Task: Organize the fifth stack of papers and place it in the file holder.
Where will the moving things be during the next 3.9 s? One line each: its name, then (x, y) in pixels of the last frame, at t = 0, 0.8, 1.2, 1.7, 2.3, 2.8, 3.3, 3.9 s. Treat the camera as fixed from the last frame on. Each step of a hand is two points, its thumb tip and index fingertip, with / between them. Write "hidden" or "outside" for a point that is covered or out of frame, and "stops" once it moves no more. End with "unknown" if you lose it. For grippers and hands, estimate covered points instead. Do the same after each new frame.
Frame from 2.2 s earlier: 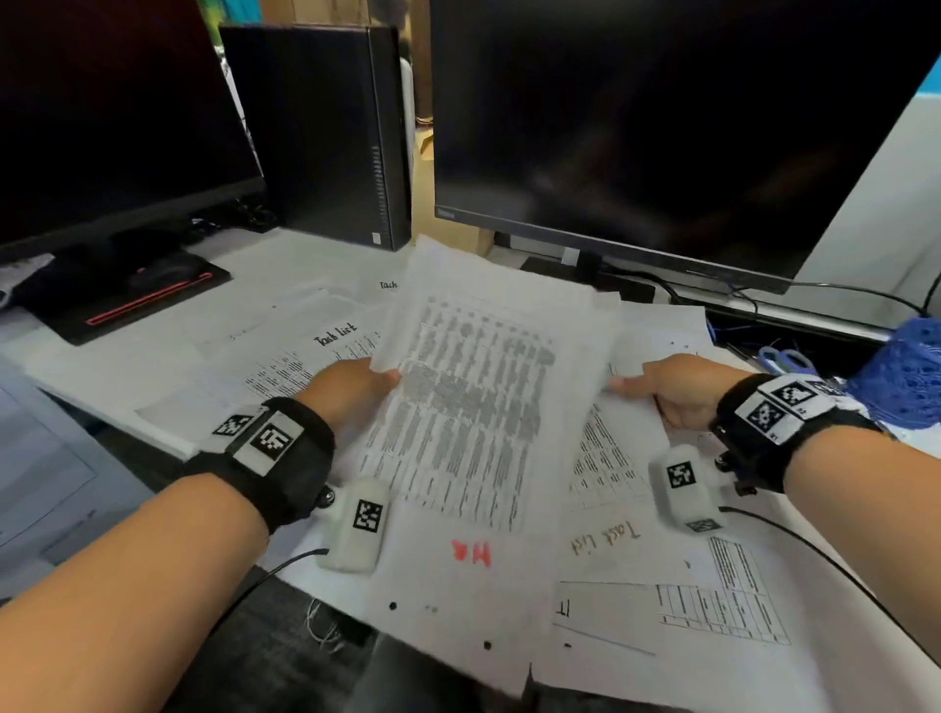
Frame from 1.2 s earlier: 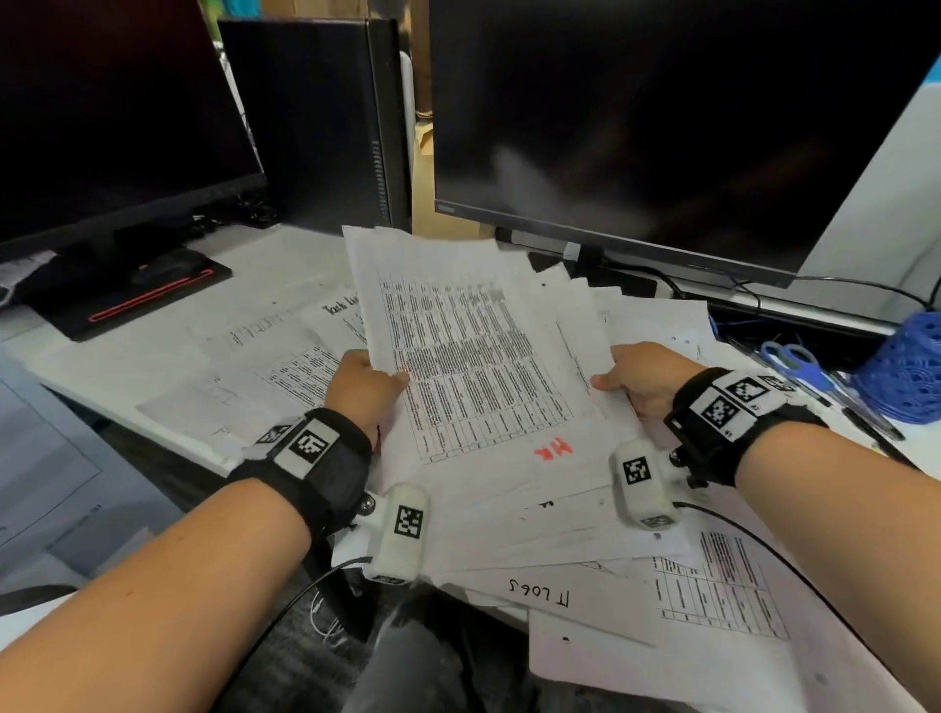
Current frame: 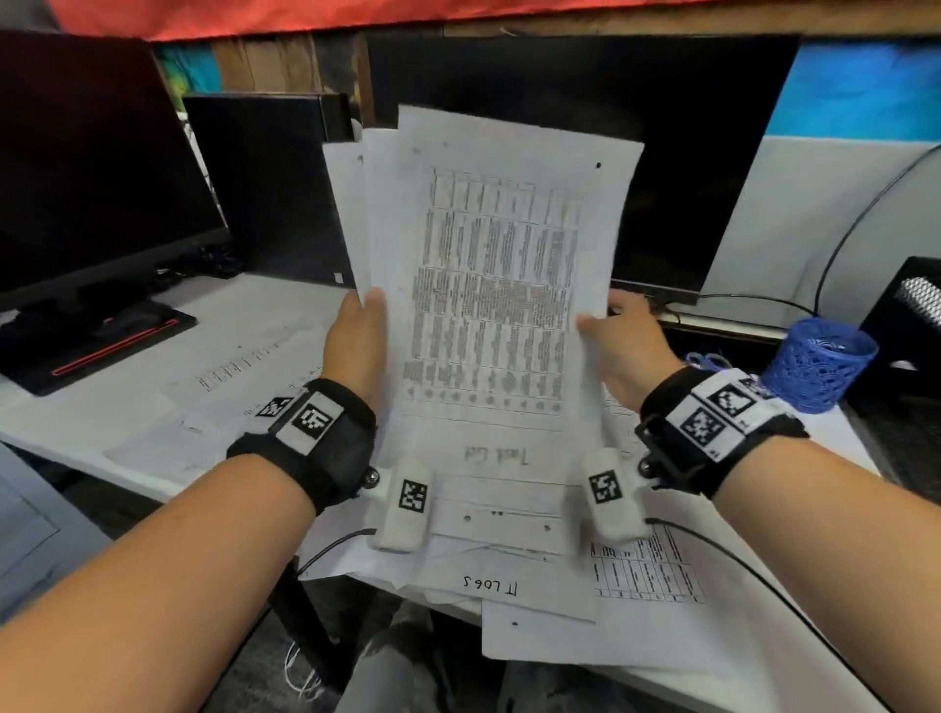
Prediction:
stack of printed papers marked Task List: (488, 309) (536, 303) (531, 297) (551, 281) (557, 292) (733, 343) hidden hidden
left hand: (382, 284)/(394, 285) (447, 251)/(424, 226) (447, 275)/(438, 236) (455, 256)/(455, 222) (469, 326)/(474, 306) (625, 338)/(624, 322) unknown
right hand: (577, 321)/(578, 302) (673, 172)/(735, 100) (658, 134)/(654, 91) (647, 304)/(639, 277) (650, 354)/(650, 330) (890, 387)/(861, 385) unknown

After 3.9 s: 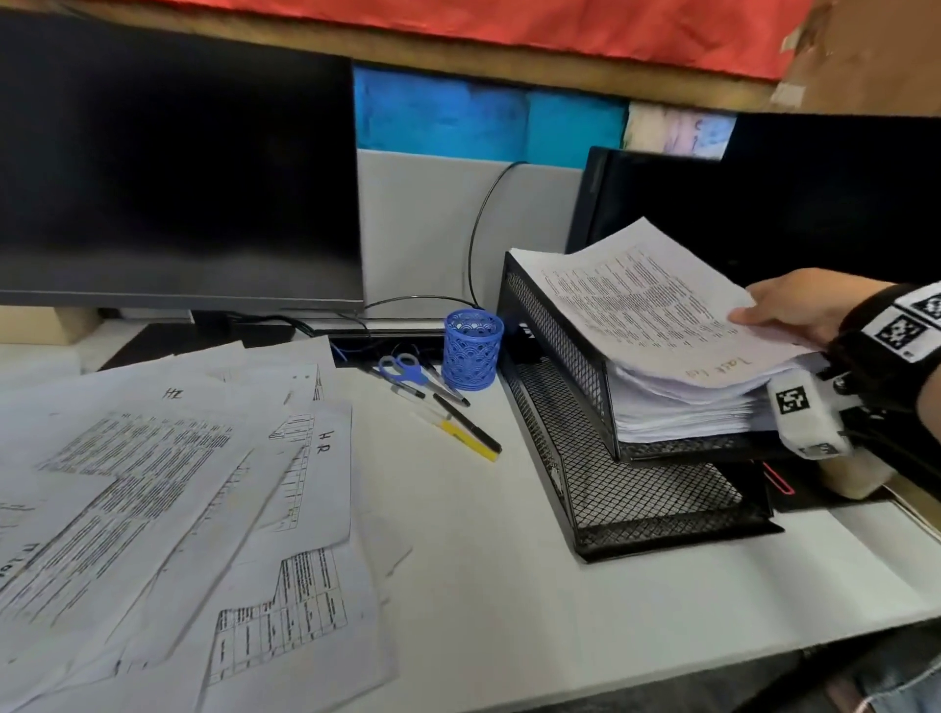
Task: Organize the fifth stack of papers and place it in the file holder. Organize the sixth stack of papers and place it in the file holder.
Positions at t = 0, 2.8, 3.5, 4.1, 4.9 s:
stack of printed papers marked IT Logs: (110, 492) (15, 540) outside (77, 542) (34, 533)

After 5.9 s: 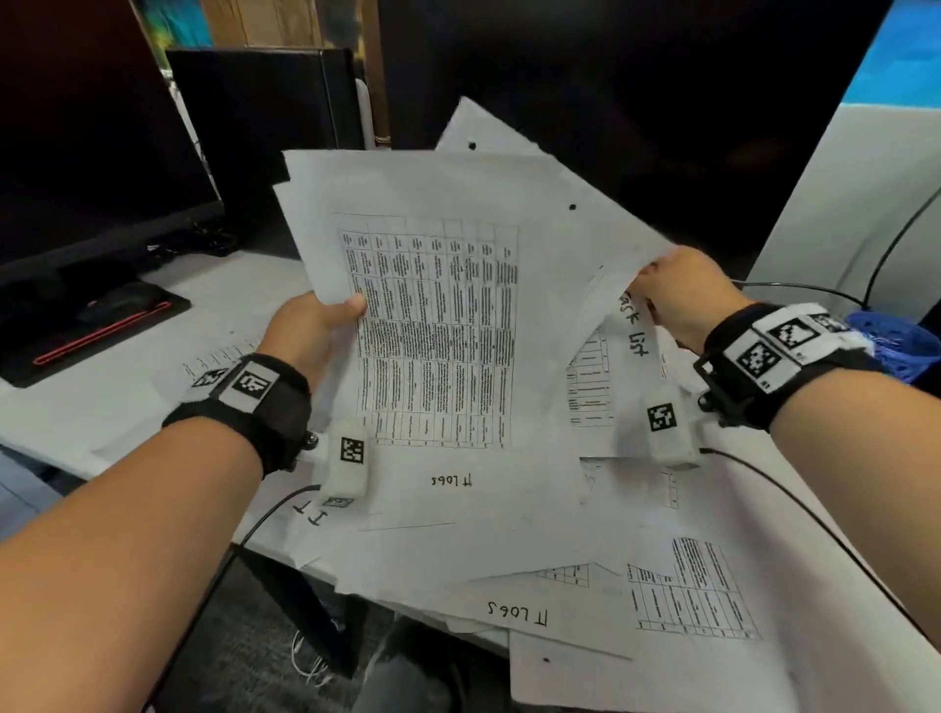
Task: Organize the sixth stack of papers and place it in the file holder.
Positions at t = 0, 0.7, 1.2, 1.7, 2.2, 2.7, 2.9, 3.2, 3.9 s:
stack of printed papers marked IT Logs: (456, 345) (593, 298) (543, 209) (608, 153) (606, 284) (605, 287) (619, 263) (616, 280) (637, 291)
left hand: (364, 301)/(370, 296) (536, 225)/(541, 215) (461, 164)/(457, 155) (482, 102)/(446, 27) (520, 213)/(485, 180) (490, 220)/(509, 231) (510, 206)/(512, 198) (520, 280)/(510, 256) (542, 319)/(545, 307)
right hand: (623, 289)/(617, 286) (651, 150)/(630, 143) (746, 218)/(720, 184) (759, 131)/(789, 65) (728, 183)/(773, 142) (709, 248)/(719, 220) (733, 244)/(733, 217) (698, 305)/(709, 272) (715, 338)/(717, 309)

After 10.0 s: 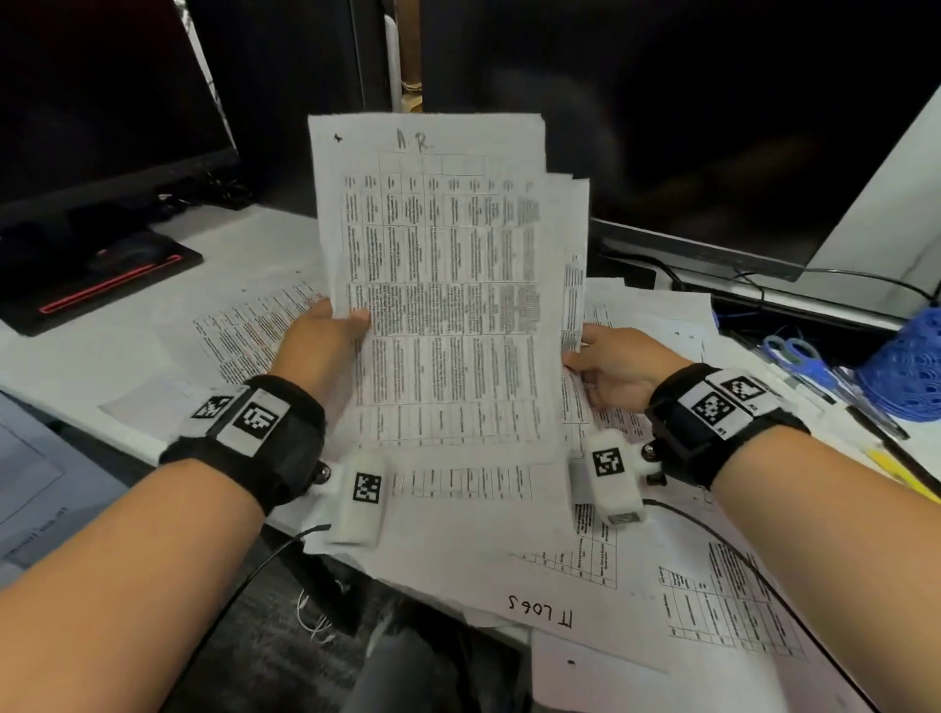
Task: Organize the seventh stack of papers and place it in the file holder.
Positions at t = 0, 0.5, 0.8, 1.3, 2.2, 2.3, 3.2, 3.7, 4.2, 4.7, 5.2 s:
stack of printed papers marked H.R.: (448, 316) (443, 363) (471, 382) (501, 281) (659, 273) (649, 268) (693, 261) (689, 297) (811, 404) hidden hidden
left hand: (368, 310)/(371, 303) (374, 338)/(363, 330) (396, 357)/(384, 362) (417, 293)/(417, 280) (552, 222)/(488, 153) (546, 237)/(489, 179) (543, 267)/(539, 234) (545, 342)/(536, 325) (678, 420)/(688, 402) unknown
right hand: (561, 361)/(540, 344) (639, 360)/(647, 357) (603, 363)/(629, 369) (626, 330)/(610, 317) (866, 83)/outside (866, 32)/outside (817, 282)/(811, 250) (761, 403)/(740, 364) (914, 554)/(879, 508) unknown

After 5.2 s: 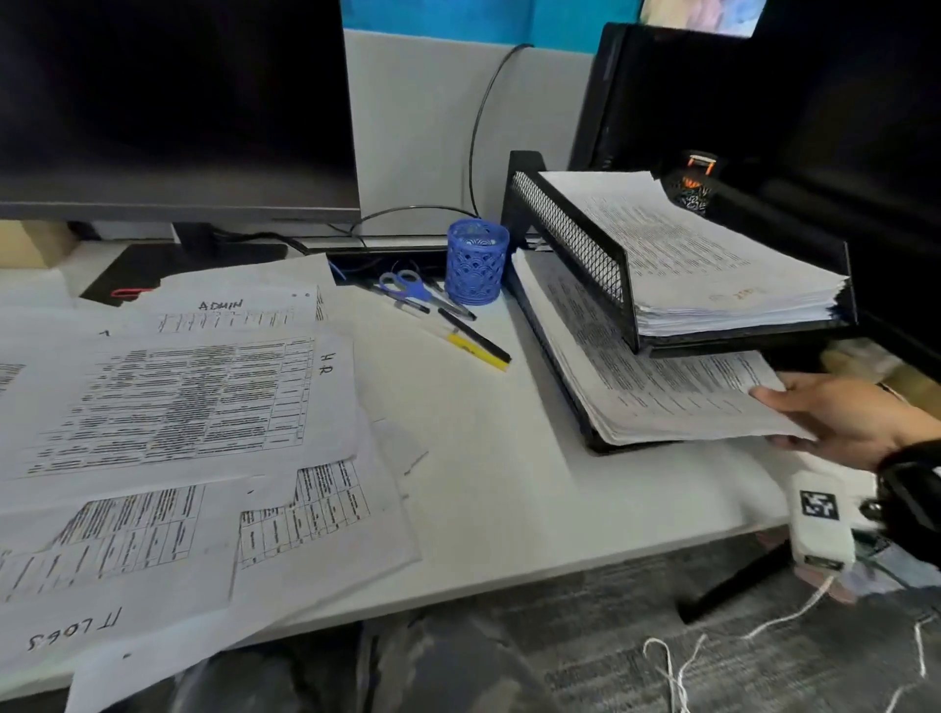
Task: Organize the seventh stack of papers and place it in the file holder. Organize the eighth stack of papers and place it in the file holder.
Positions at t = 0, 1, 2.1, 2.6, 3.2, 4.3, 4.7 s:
loose printed sheets marked Task List: (176, 404) (176, 404) (176, 404) (107, 410) outside (63, 361) (130, 373)

